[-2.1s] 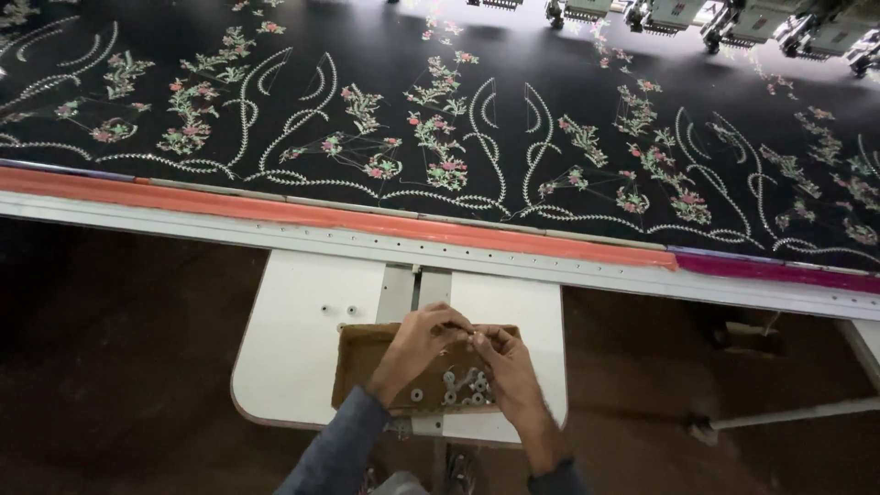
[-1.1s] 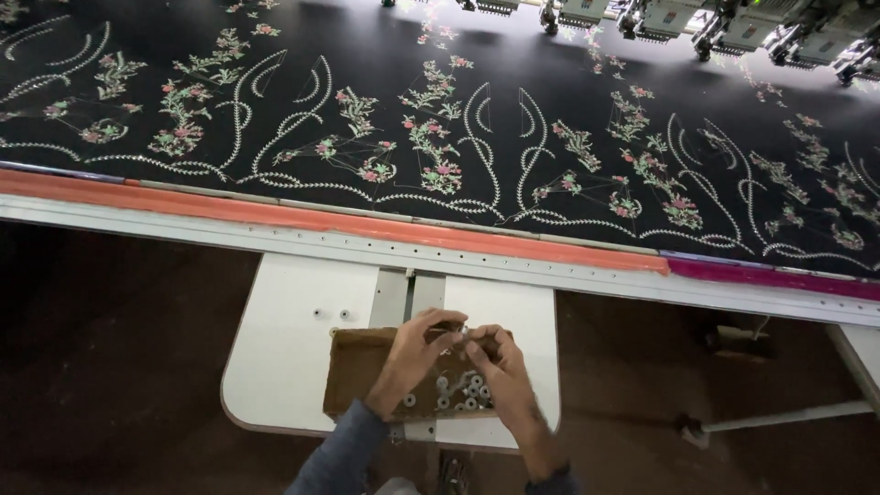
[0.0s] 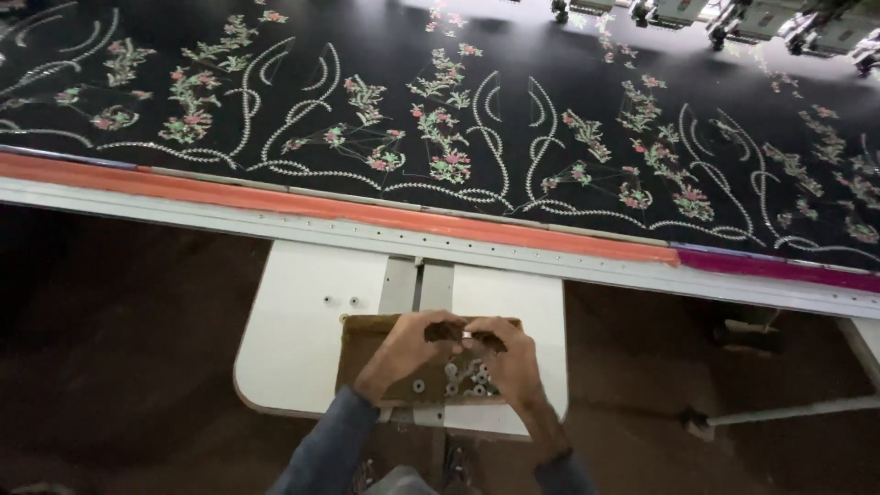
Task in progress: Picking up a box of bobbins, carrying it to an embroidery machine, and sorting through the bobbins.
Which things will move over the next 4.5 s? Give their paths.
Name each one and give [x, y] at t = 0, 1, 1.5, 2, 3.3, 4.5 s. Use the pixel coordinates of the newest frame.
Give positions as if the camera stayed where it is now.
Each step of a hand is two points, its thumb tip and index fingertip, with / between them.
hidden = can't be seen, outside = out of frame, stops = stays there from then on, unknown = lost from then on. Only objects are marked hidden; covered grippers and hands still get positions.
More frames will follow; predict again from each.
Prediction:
small bobbin with white thread: [466, 334] hidden hidden [356, 354] stops
small bobbin with white thread: hidden hidden hidden [336, 333] [419, 341] hidden
left hand: [459, 348]/[464, 326] [358, 313]/[363, 318] [328, 303]/[339, 301] [333, 335]/[338, 339] [417, 355]/[418, 335] [418, 348]/[423, 341]
right hand: [466, 343]/[466, 333] [394, 370]/[387, 356] [347, 347]/[336, 338] [363, 341]/[354, 328] [426, 346]/[420, 337] [472, 372]/[468, 359]

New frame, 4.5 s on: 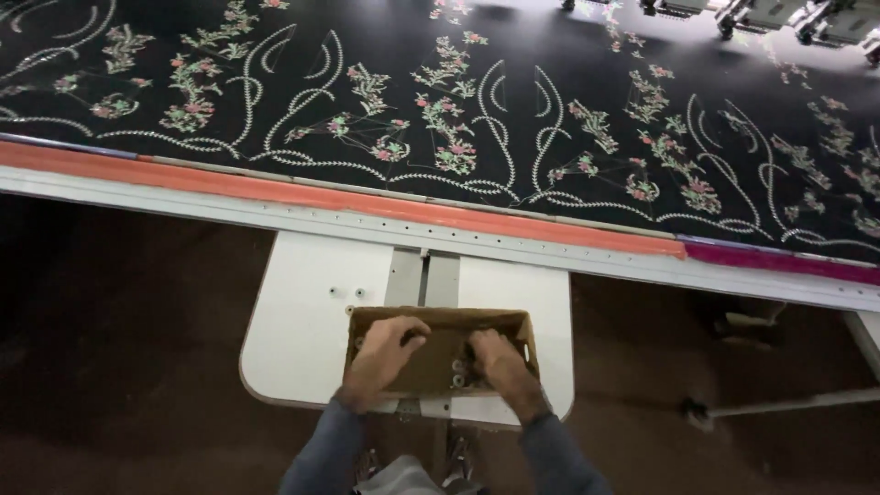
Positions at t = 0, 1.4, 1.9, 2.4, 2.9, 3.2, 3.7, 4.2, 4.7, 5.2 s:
small bobbin with white thread: hidden [462, 338] [460, 330] [447, 320] [441, 309] [442, 302] [447, 312] [448, 333] [432, 344] [399, 351]
left hand: [425, 337]/[430, 330] [460, 342]/[462, 323] [459, 335]/[467, 305] [446, 321]/[455, 312] [437, 311]/[444, 308] [439, 303]/[447, 307] [444, 308]/[452, 305] [442, 334]/[442, 327] [414, 339]/[414, 334] [353, 330]/[355, 334]
right hand: [478, 361]/[474, 349] [471, 344]/[464, 330] [463, 349]/[457, 315] [470, 341]/[461, 345] [511, 312]/[495, 321] [454, 340]/[446, 336] [461, 353]/[442, 336] [445, 346]/[440, 320] [435, 352]/[430, 337] [398, 362]/[398, 351]

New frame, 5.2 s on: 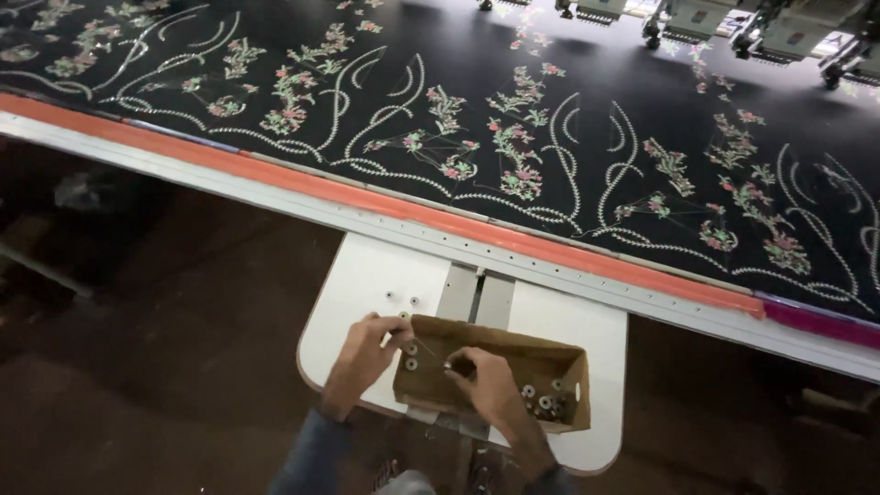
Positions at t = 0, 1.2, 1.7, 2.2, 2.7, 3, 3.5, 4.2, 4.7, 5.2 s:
small bobbin with white thread: [448, 366] [426, 351] stops
small bobbin with white thread: hidden hidden hidden hidden [502, 363] [504, 356] [502, 350] [523, 351] [566, 346] [557, 346]
tangled wad of white thread: hidden [522, 363] [516, 353] [524, 356] [542, 363] [513, 368] [535, 405] hidden hidden hidden
left hand: [407, 338]/[409, 342] [518, 371]/[520, 375] [506, 358]/[505, 362] [503, 378]/[519, 356] [503, 374]/[519, 342] [497, 365]/[521, 337] [502, 357]/[511, 346] [527, 363]/[532, 359] [534, 361]/[538, 359] [526, 375]/[542, 376]
right hand: [446, 376]/[447, 366] [536, 354]/[527, 344] [512, 395]/[512, 382] [514, 380]/[513, 376] [536, 377]/[536, 366] [559, 380]/[547, 343] [528, 368]/[518, 368] [529, 356]/[520, 342] [572, 344]/[555, 345] [564, 338]/[555, 357]

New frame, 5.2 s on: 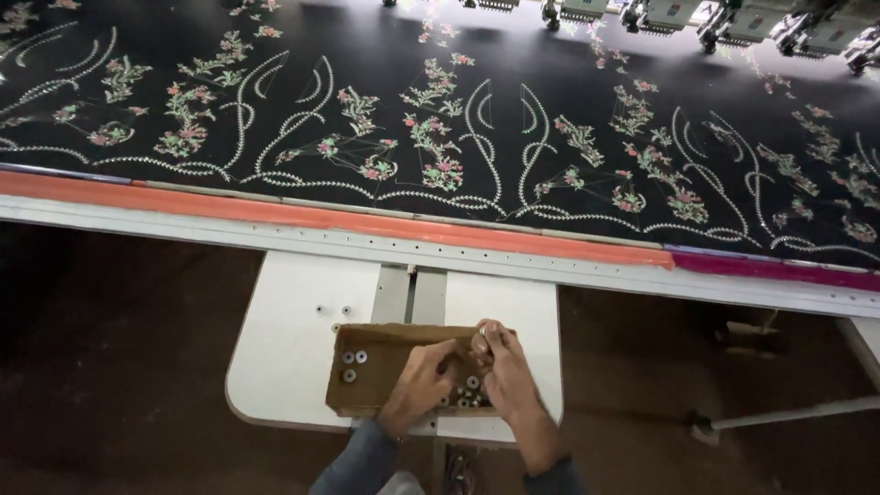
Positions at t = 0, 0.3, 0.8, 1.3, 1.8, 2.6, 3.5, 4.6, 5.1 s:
small bobbin with white thread: [484, 331] [486, 333] [465, 333] [445, 346] [392, 372] [359, 391] stops
small bobbin with white thread: hidden hidden hidden hidden hidden hidden [457, 348] [449, 326] [457, 335]
left hand: [457, 365]/[473, 363] [460, 370]/[463, 382] [466, 363]/[458, 328] [439, 345]/[441, 348] [344, 351]/[348, 361] [303, 355]/[304, 342] [457, 358]/[462, 343] [453, 327]/[457, 335] [460, 341]/[459, 344]
right hand: [490, 322]/[483, 342] [494, 325]/[485, 337] [470, 333]/[461, 334] [447, 344]/[443, 345] [386, 381]/[383, 369] [456, 373]/[447, 369] [463, 362]/[451, 341] [460, 367]/[448, 355] [457, 371]/[443, 367]

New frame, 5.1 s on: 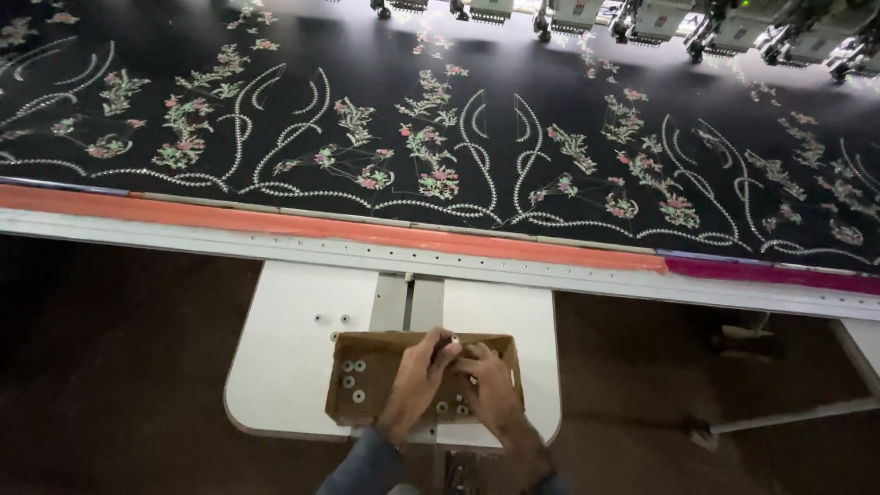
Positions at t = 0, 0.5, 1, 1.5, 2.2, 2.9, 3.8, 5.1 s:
small bobbin with white thread: [454, 338] [450, 347] [442, 360] [407, 372] [359, 381] stops
left hand: [457, 344]/[456, 347] [462, 359]/[449, 352] [430, 367]/[434, 355] [355, 355]/[352, 355] [310, 368]/[309, 362] [408, 337]/[419, 327] [471, 361]/[473, 344] [466, 358]/[474, 368]
right hand: [454, 374]/[440, 371] [472, 353]/[471, 345] [439, 363]/[439, 351] [399, 379]/[396, 367] [438, 372]/[429, 363] [458, 400]/[453, 386] [484, 369]/[483, 334] [507, 340]/[488, 340]

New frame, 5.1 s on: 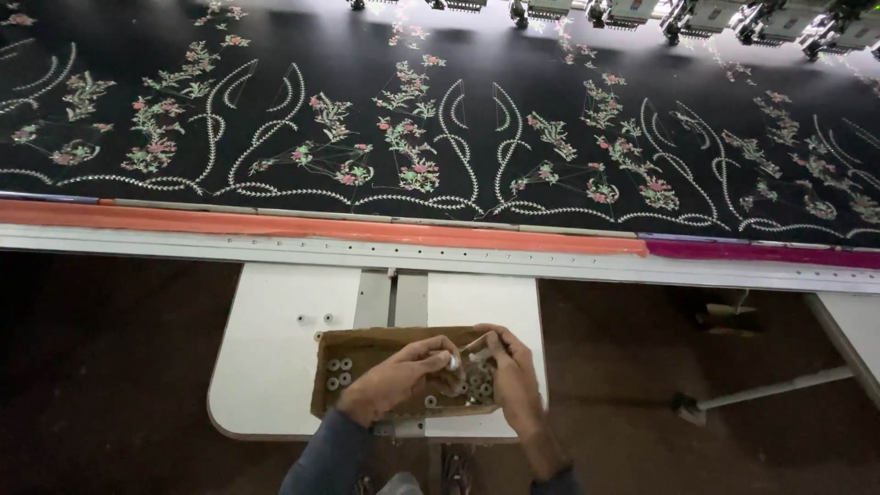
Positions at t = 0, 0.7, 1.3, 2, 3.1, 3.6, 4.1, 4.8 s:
small bobbin with white thread: [451, 362] [429, 317] [451, 321] [499, 312] [513, 318] [493, 327] [481, 327] [448, 342]
left hand: [447, 351]/[456, 360] [430, 325]/[436, 311] [449, 337]/[455, 307] [464, 342]/[481, 330] [474, 366]/[493, 355] [492, 355]/[492, 329] [485, 344]/[491, 330] [421, 333]/[421, 349]
right hand: [488, 331]/[469, 332] [486, 358]/[467, 358] [451, 335]/[448, 319] [507, 312]/[490, 316] [519, 315]/[508, 323] [499, 326]/[486, 323] [484, 331]/[476, 322] [447, 348]/[443, 331]

